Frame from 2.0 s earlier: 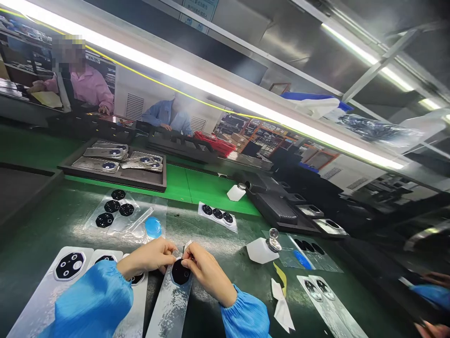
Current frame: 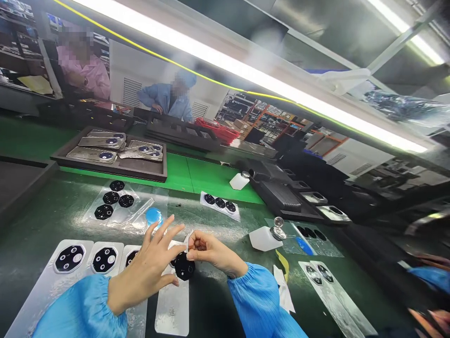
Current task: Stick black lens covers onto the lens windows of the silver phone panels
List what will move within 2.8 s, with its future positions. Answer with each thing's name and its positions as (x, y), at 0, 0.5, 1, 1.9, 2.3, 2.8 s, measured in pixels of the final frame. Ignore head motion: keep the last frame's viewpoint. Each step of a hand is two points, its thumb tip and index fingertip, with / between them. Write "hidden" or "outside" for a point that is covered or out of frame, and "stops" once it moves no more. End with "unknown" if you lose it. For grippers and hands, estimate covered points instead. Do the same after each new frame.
black lens cover: (184, 266) (179, 265) (179, 263) (170, 237) (180, 253) hidden
white cloth on black stick: (188, 240) (188, 240) (188, 240) (191, 240) (199, 241) (196, 258)
left hand: (174, 276)/(189, 252) (175, 276)/(180, 256) (173, 273)/(179, 254) (173, 244)/(172, 227) (185, 273)/(188, 246) (186, 269)/(190, 248)
right hand: (186, 256)/(192, 247) (189, 248)/(185, 243) (191, 258)/(191, 269) (200, 243)/(193, 235) (210, 245)/(204, 240) (210, 263)/(204, 258)

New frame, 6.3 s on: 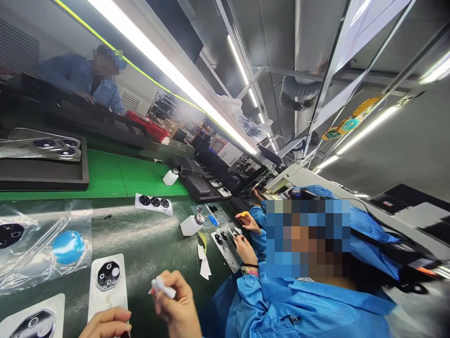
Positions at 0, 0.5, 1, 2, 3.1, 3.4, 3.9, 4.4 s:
white cloth on black stick: (162, 288) (201, 218) (199, 219) (130, 333) (123, 334) (123, 334) (119, 337) outside
right hand: (157, 291)/(160, 289) (207, 218)/(208, 215) (201, 219)/(203, 213) (139, 333)/(123, 331) outside/(114, 337) outside/(116, 337) outside outside/(113, 336)

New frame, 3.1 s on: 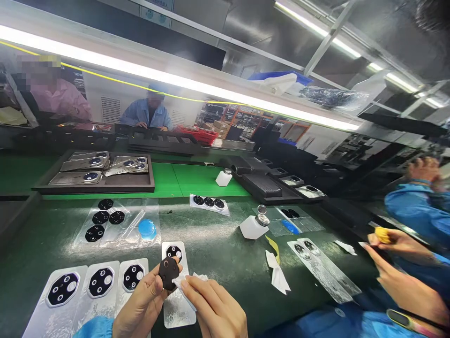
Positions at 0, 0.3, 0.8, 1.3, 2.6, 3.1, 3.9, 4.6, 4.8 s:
white cloth on black stick: (185, 284) (185, 284) (182, 285) (182, 285) (175, 280) (176, 282) (175, 280) (186, 277) (183, 274)
right hand: (196, 299)/(179, 282) (196, 297)/(181, 283) (191, 296)/(179, 284) (192, 292)/(178, 281) (185, 281)/(172, 273) (183, 282)/(172, 275) (185, 281)/(172, 276) (200, 284)/(185, 277) (196, 280)/(183, 277)

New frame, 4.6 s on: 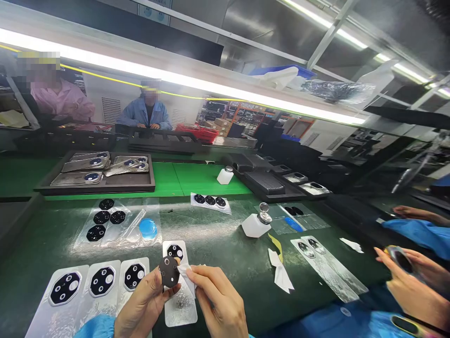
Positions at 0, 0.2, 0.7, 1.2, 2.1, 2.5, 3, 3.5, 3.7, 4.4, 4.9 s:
white cloth on black stick: (186, 276) (183, 273) (183, 275) (183, 272) (190, 275) (179, 282) (177, 281) (178, 280) (176, 282) (171, 277) (172, 275)
left hand: (160, 269)/(174, 261) (161, 267)/(175, 260) (163, 268)/(176, 264) (162, 267)/(175, 265) (158, 265)/(173, 263) (159, 265)/(175, 262) (160, 265)/(175, 264) (158, 265)/(174, 264) (159, 266)/(174, 266) (161, 266)/(174, 270) (160, 266)/(170, 273)
right hand: (200, 283)/(185, 276) (197, 280)/(183, 276) (195, 280)/(182, 278) (195, 276)/(182, 275) (203, 279)/(189, 277) (192, 288)/(178, 283) (190, 289)/(178, 285) (189, 287)/(178, 284) (190, 287)/(179, 285) (181, 280)/(170, 277) (180, 278)/(170, 277)

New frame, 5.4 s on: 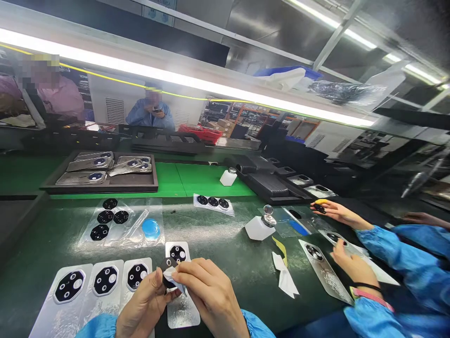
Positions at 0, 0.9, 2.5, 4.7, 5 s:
black lens cover: (169, 278) (177, 288) (197, 294) hidden (191, 262)
white cloth on black stick: (174, 277) (218, 266) (216, 257) stops
silver phone panel: (182, 288) (182, 288) (182, 288) (167, 282) (170, 285)
left hand: (162, 266)/(173, 274) (181, 300)/(182, 276) (190, 315)/(184, 286) (161, 265)/(162, 246) (161, 263)/(164, 250)
right hand: (183, 279)/(172, 278) (228, 273)/(217, 259) (202, 299)/(194, 280) unknown

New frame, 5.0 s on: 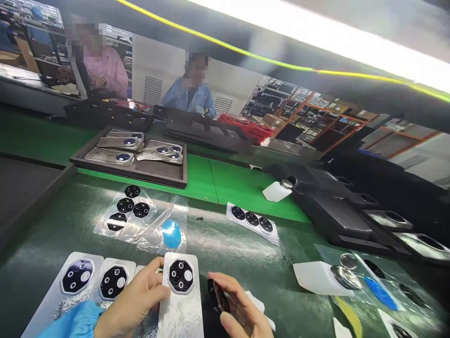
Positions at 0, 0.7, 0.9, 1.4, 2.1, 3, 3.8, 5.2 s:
black lens cover: (218, 299) (217, 280) (217, 281) (215, 282) (216, 281) (209, 286) (190, 295) (189, 294)
silver phone panel: (181, 305) (185, 314) (185, 315) (185, 316) (185, 317) (185, 320) (186, 327) (183, 329)
left hand: (179, 290)/(184, 268) (184, 298)/(186, 271) (182, 297)/(186, 271) (182, 296)/(187, 271) (182, 298)/(186, 269) (184, 301)/(186, 268) (185, 305)/(189, 279) (181, 293)/(191, 271)
right hand: (225, 300)/(215, 278) (218, 288)/(215, 268) (218, 288)/(214, 268) (218, 289)/(213, 268) (217, 289)/(213, 268) (209, 298)/(209, 272) (194, 310)/(190, 279) (192, 309)/(189, 277)

